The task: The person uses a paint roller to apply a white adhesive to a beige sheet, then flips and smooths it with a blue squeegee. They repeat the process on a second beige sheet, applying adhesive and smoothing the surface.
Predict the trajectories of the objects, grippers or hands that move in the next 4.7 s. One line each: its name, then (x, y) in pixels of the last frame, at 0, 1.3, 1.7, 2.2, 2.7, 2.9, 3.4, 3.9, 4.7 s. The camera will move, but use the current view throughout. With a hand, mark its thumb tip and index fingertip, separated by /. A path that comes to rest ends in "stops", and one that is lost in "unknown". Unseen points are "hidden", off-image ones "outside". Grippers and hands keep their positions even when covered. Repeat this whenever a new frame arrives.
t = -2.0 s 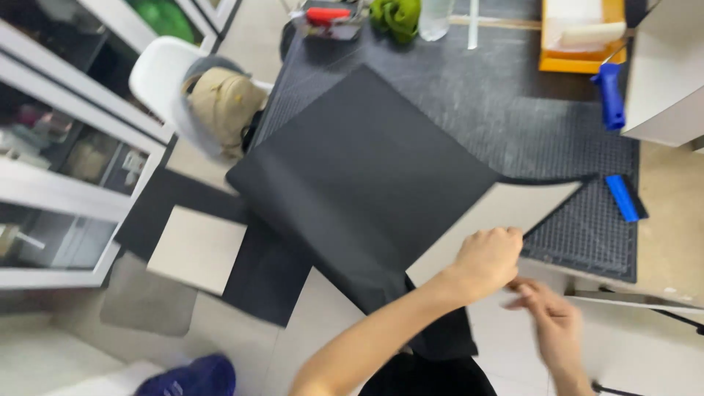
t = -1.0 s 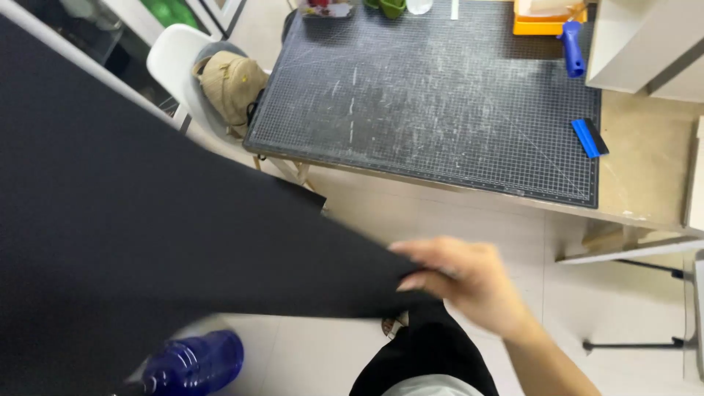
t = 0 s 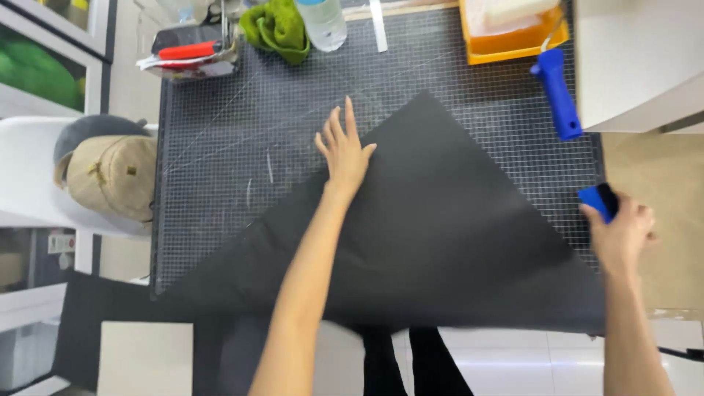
blue squeegee: (601, 205) (354, 232) (373, 257) (372, 224) (349, 171) (385, 216) (384, 159) (407, 127) (362, 255)
left hand: (372, 148)/(347, 102) (321, 225)/(308, 200) (311, 226)/(298, 205) (355, 229)/(325, 196) (358, 228)/(326, 195) (352, 227)/(327, 195) (335, 228)/(315, 201) (330, 224)/(310, 201) (344, 226)/(339, 201)
right hand: (582, 206)/(619, 193) (358, 236)/(345, 226) (375, 264)/(361, 262) (382, 229)/(370, 225) (353, 173)/(338, 166) (390, 223)/(378, 221) (395, 159)/(397, 149) (419, 135)/(440, 116) (362, 261)/(361, 242)

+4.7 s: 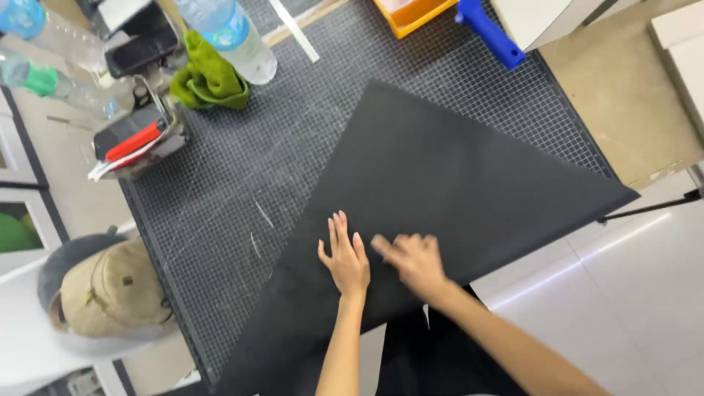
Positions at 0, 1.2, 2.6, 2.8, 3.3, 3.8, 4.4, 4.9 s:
blue squeegee: (384, 253) (428, 130) (366, 101) (351, 101) (373, 128) (359, 100) (298, 211) (347, 234)
left hand: (356, 235)/(341, 215) (389, 166)/(357, 154) (390, 165)/(359, 153) (383, 165)/(366, 150) (376, 140)/(363, 109) (359, 110)/(355, 82) (300, 218)/(298, 193) (355, 242)/(326, 225)
right hand: (386, 258)/(377, 242) (435, 129)/(418, 119) (368, 101)/(353, 97) (356, 103)/(342, 95) (390, 181)/(383, 163) (387, 185)/(380, 164) stops

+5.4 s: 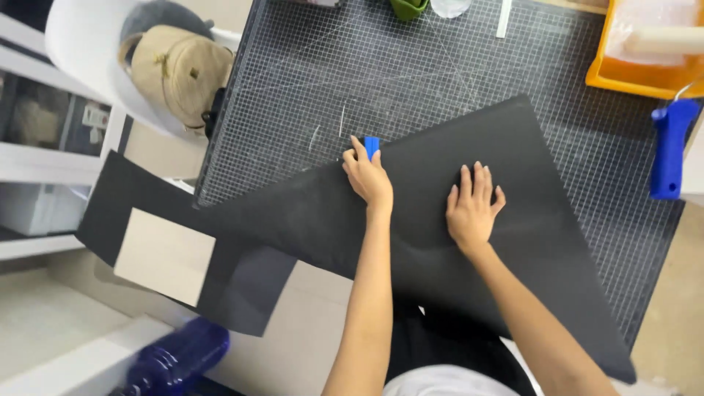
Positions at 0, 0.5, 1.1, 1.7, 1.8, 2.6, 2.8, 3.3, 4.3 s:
blue squeegee: (371, 148) (394, 234) (449, 237) (415, 230) (466, 223) (495, 245) (445, 258) (409, 271) (515, 183)
left hand: (378, 154)/(354, 139) (399, 243)/(380, 222) (445, 248)/(435, 223) (433, 182)/(438, 153) (431, 184)/(437, 154) (428, 185)/(434, 154) (426, 184)/(431, 154) (427, 185)/(433, 156) (414, 164)/(417, 139)
right hand: (456, 187)/(464, 168) (454, 188)/(462, 169) (465, 244)/(444, 219) (411, 236)/(417, 219) (466, 228)/(477, 218) (498, 235)/(532, 241) (447, 249)/(480, 254) (407, 265)/(436, 264) (512, 192)/(553, 174)

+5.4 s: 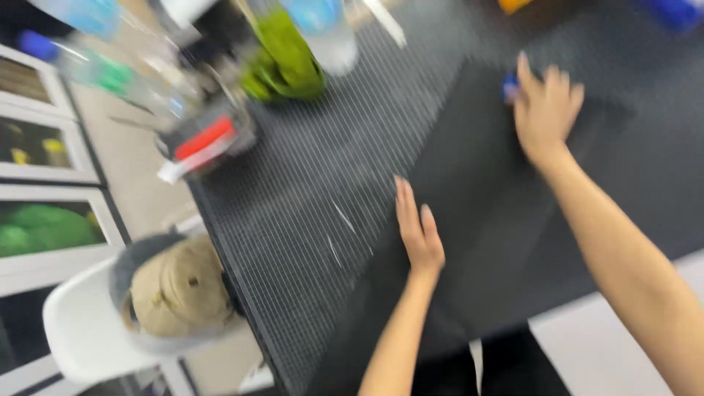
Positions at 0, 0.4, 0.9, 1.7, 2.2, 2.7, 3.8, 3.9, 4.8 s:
blue squeegee: (514, 88) (472, 80) (471, 101) (401, 213) (397, 203) (436, 206) (506, 157) (451, 105) (508, 115)
left hand: (423, 208)/(405, 182) (421, 209)/(396, 183) (407, 214)/(376, 196) (379, 230)/(350, 221) (374, 232)/(349, 223) (385, 219)/(362, 208) (419, 188)/(388, 175) stops
right hand: (513, 88)/(521, 62) (481, 76)/(487, 63) (465, 102)/(464, 79) (397, 209)/(383, 207) (393, 207)/(378, 194) (438, 192)/(412, 191) (506, 151)/(497, 147) (445, 100)/(432, 98) (511, 105)/(487, 109)

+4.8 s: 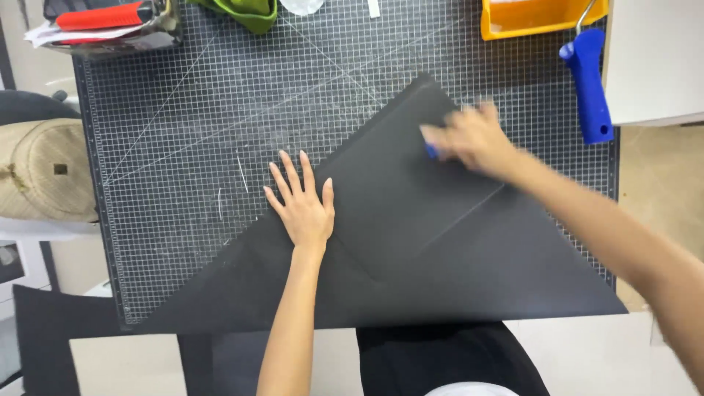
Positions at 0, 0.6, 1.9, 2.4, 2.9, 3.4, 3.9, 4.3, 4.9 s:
large black sheet: (380, 275) (380, 275) (380, 275) (380, 275) (380, 275) (374, 292) (395, 297) (446, 378) outside
blue squeegee: (436, 148) (326, 172) (421, 93) (399, 191) (453, 189) (527, 169) (578, 181) stops
left hand: (330, 179)/(301, 153) (284, 195)/(260, 170) (292, 196)/(267, 167) (300, 190)/(276, 160) (307, 190)/(296, 166) (315, 190)/(304, 170) (322, 191)/(313, 197) (349, 358)/(329, 365) outside
right hand: (445, 140)/(424, 133) (318, 179)/(317, 158) (423, 97)/(437, 67) (399, 191)/(413, 179) (464, 196)/(477, 186) (524, 165)/(550, 153) (540, 272)/(547, 257) outside/(482, 353) outside

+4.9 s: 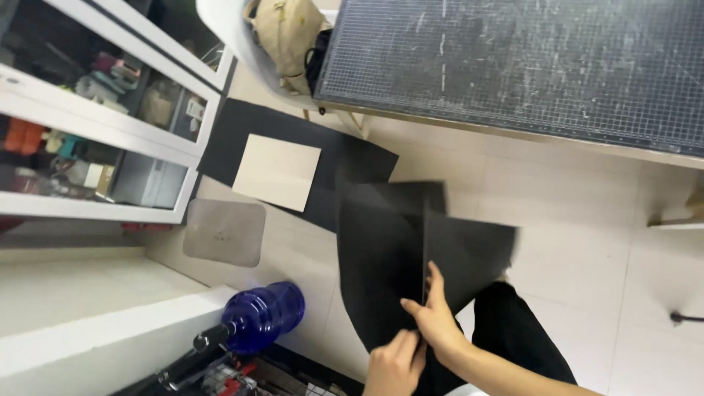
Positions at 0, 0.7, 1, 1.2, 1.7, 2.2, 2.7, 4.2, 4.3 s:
large black sheet: (412, 280) (506, 317) (560, 324) (631, 287) (514, 160) (509, 82) (511, 65) (463, 75) (452, 76)
beige sheet: hidden hidden hidden hidden outside (639, 78) (650, 73) hidden hidden
left hand: (427, 344)/(421, 340) (526, 314)/(489, 315) (449, 348)/(414, 355) (408, 352)/(400, 353) (489, 3)/outside outside (385, 68)/(359, 66) (300, 187)/(295, 207) (302, 201)/(301, 228)
right hand: (406, 298)/(433, 262) (573, 292)/(540, 287) (701, 306)/(658, 317) outside outside outside outside (539, 91)/(536, 87) (514, 101)/(509, 100)

